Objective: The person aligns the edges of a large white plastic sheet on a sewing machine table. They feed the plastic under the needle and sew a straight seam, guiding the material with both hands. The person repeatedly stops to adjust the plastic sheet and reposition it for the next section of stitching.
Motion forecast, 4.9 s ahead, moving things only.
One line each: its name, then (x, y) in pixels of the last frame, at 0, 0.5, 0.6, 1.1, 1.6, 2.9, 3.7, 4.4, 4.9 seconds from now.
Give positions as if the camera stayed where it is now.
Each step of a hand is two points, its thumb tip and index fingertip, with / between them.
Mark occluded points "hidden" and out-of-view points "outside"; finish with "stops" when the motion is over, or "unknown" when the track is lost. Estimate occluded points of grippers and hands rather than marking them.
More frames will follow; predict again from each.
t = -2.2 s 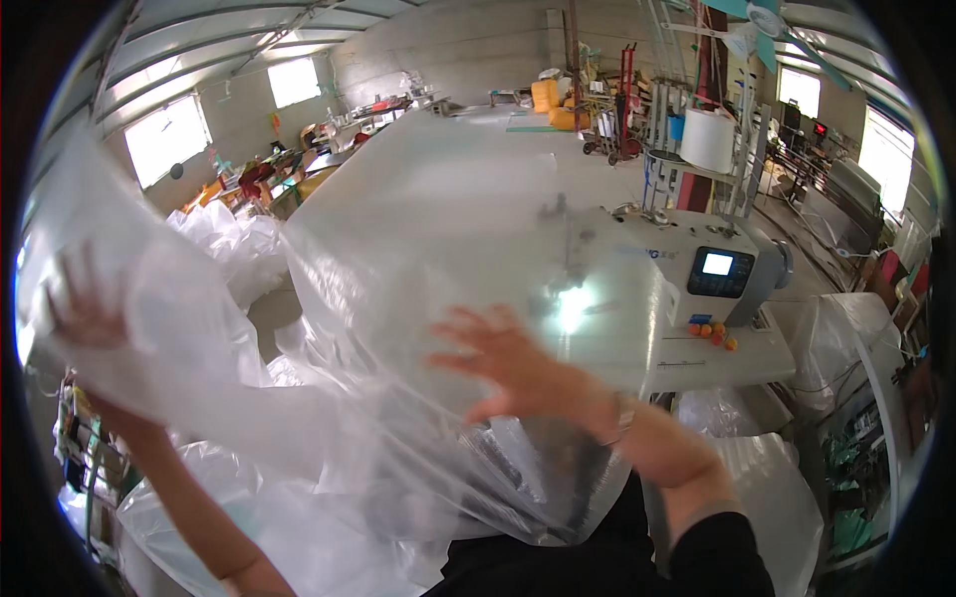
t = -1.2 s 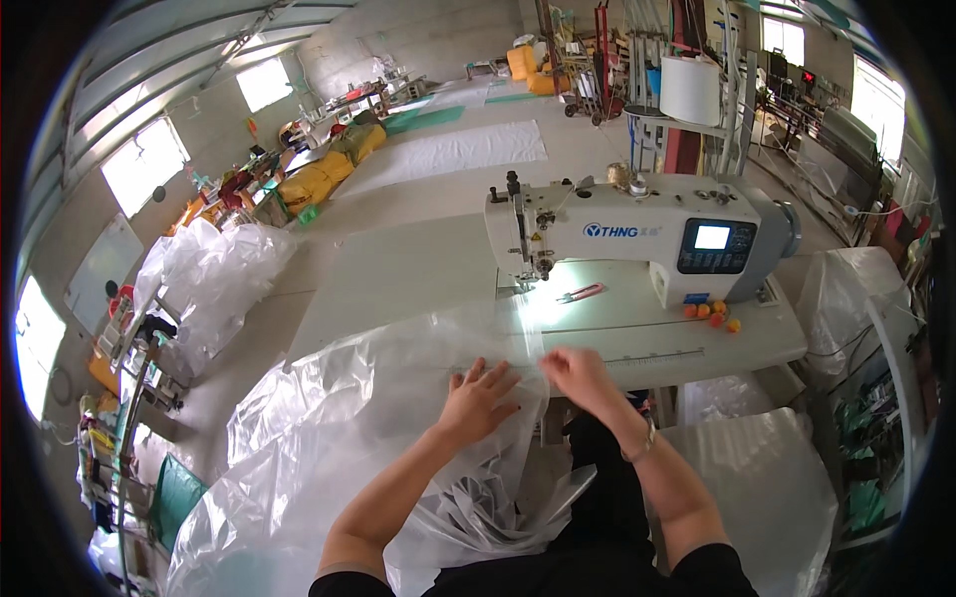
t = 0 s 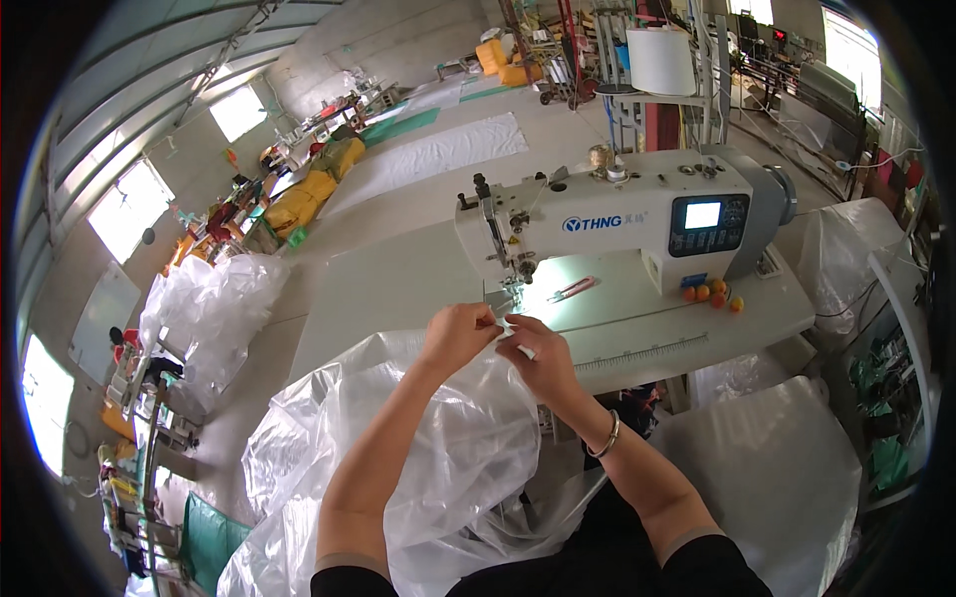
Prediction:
large translucent white plastic sheet: (403, 463) (402, 466) (402, 467) (407, 465) (414, 468) (418, 464) (426, 459) (419, 455) (425, 486)
left hand: (495, 330)/(489, 327) (498, 338)/(498, 336) (495, 341)/(496, 340) (487, 340)/(486, 344) (496, 340)/(495, 343) (496, 346)/(482, 333) (498, 326)/(496, 328) (449, 262)/(450, 258) (354, 343)/(363, 346)
right hand: (502, 348)/(506, 340) (506, 344)/(522, 330) (501, 345)/(519, 329) (497, 372)/(487, 357) (507, 367)/(505, 340) (523, 370)/(519, 339) (510, 378)/(506, 347) (484, 418)/(492, 380) (502, 410)/(508, 412)

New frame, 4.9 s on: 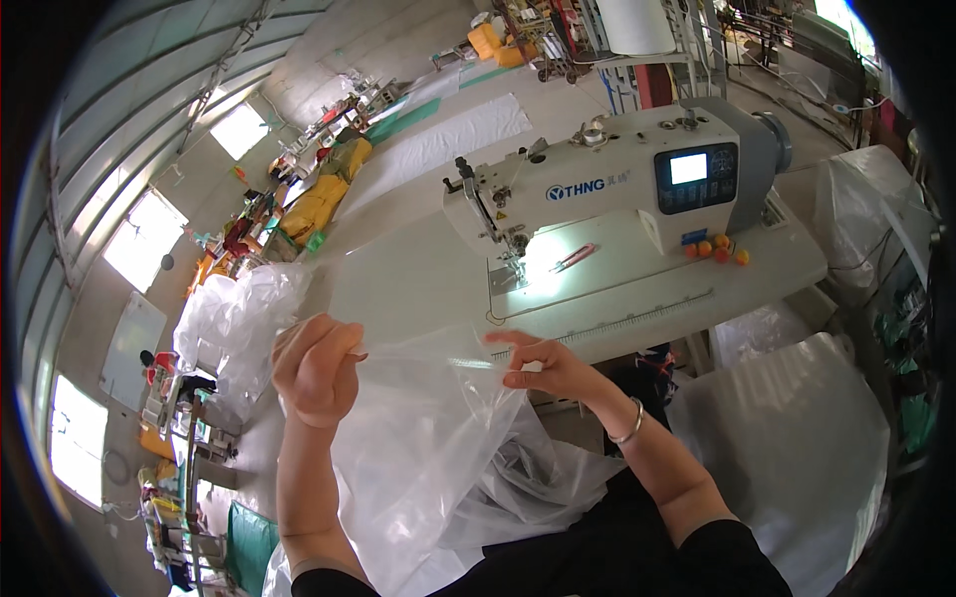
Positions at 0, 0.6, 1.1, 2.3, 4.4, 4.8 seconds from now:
large translucent white plastic sheet: (426, 455) (447, 457) (461, 440) (454, 424) (445, 436) (431, 430)
left hand: (345, 323)/(350, 324) (549, 323)/(543, 326) (550, 311)/(546, 320) (530, 293)/(533, 302) (537, 302)/(530, 296) (545, 335)/(533, 306)
right hand: (504, 381)/(511, 383) (594, 470)/(594, 464) (563, 352)/(565, 324) (557, 306)/(558, 314) (542, 351)/(546, 348) (548, 300)/(538, 295)

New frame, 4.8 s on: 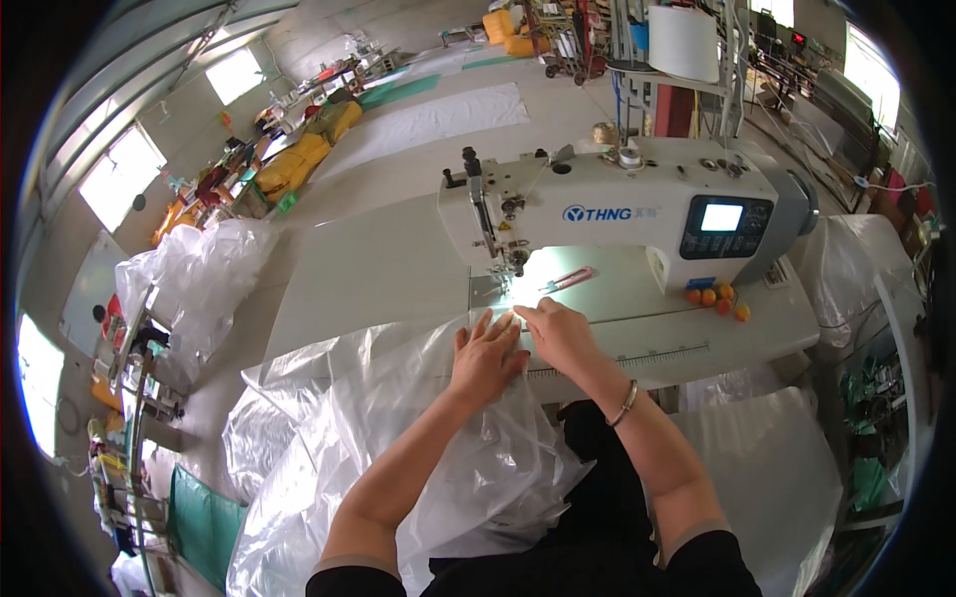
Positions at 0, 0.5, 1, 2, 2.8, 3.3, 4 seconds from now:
large translucent white plastic sheet: (388, 448) (378, 424) (377, 414) (378, 420) (364, 461) (363, 503) (368, 499)
left hand: (523, 359)/(514, 325) (510, 348)/(505, 307) (507, 341)/(507, 310) (502, 329)/(502, 303) (389, 537)/(391, 532) (490, 590)/(471, 542) (474, 561)/(491, 545)
right hand: (533, 323)/(522, 315) (523, 309)/(516, 304) (533, 259)/(529, 265) (532, 279)/(531, 294) (546, 457)/(561, 454) outside (525, 529)/(528, 515)

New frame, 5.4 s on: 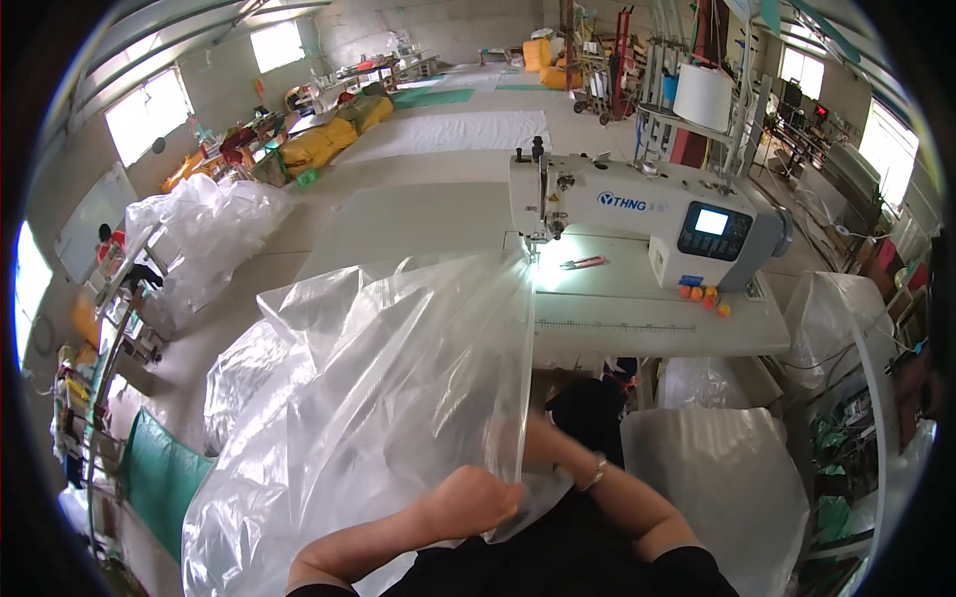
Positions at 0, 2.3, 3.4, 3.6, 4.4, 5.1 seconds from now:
large translucent white plastic sheet: (366, 410) (384, 382) (402, 428) (396, 410) (404, 436) (372, 409)
left hand: (508, 505)/(497, 501) (379, 519)/(380, 496) (513, 488)/(506, 442) (499, 477)/(498, 453) (521, 498)/(533, 468) (502, 452)/(511, 437)
right hand: (485, 435)/(480, 433) (500, 409)/(476, 387) (491, 545)/(499, 530) (531, 484)/(534, 484) (552, 480)/(558, 473) (507, 371)/(509, 364)

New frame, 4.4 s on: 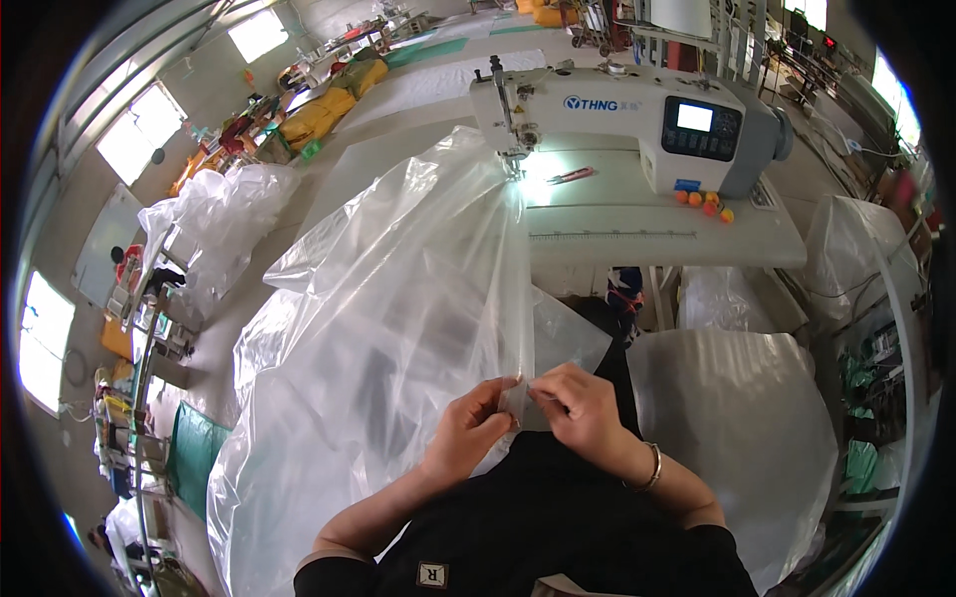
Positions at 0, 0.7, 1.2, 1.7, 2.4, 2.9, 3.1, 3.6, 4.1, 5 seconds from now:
large translucent white plastic sheet: (381, 358) (354, 339) (365, 316) (374, 291) (385, 268) (385, 275) (386, 274) (388, 261) (385, 264) (383, 280)
left hand: (505, 417)/(518, 384) (468, 362)/(476, 346) (501, 425)/(511, 409) (491, 408)/(503, 390) (504, 323)/(515, 312) (521, 253)/(528, 241) (516, 250)/(529, 235) (511, 220)/(521, 212) (518, 202)/(518, 198) (522, 268)/(526, 254)
right hand: (535, 395)/(538, 386) (490, 289)/(492, 283) (530, 284)/(533, 281) (524, 251)/(528, 247) (524, 209)/(527, 212) (535, 251)/(538, 249) (532, 266)/(533, 259) (522, 250)/(522, 247) (528, 227)/(527, 226) (534, 225)/(536, 225)

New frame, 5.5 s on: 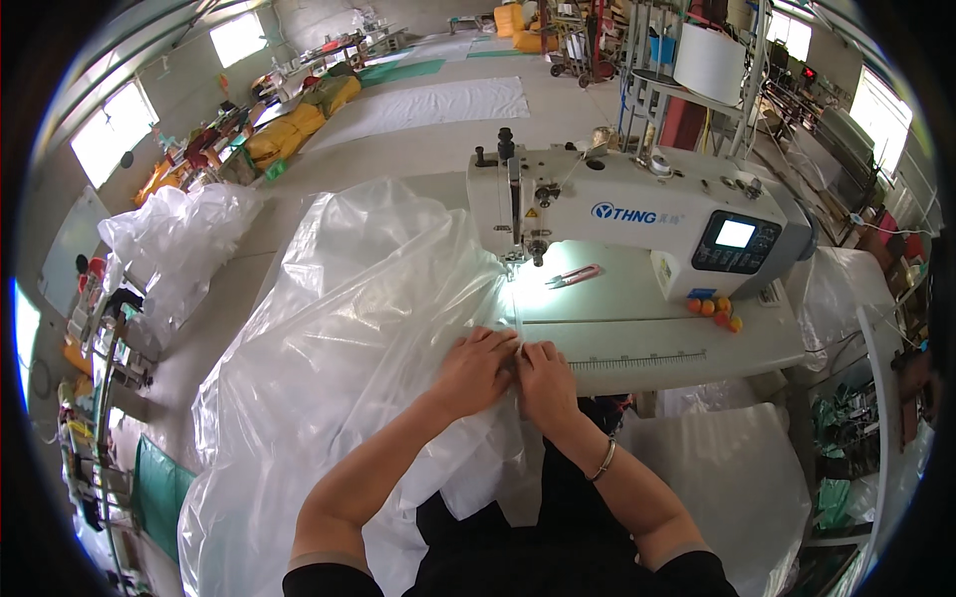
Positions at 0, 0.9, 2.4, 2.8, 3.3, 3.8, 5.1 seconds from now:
large translucent white plastic sheet: (356, 381) (352, 362) (361, 426) (293, 433) (309, 416) (282, 402) (331, 425)
left hand: (501, 374)/(517, 343) (494, 304)/(502, 287) (443, 565)/(455, 547) (198, 369)/(197, 350) (300, 476)/(303, 469) (228, 388)/(225, 378) (332, 522)/(346, 499)
right hand: (523, 374)/(522, 353) (513, 317)/(514, 297) (527, 436)/(529, 420) (474, 579)/(466, 577) outside (430, 531)/(422, 526) (531, 356)/(540, 345)

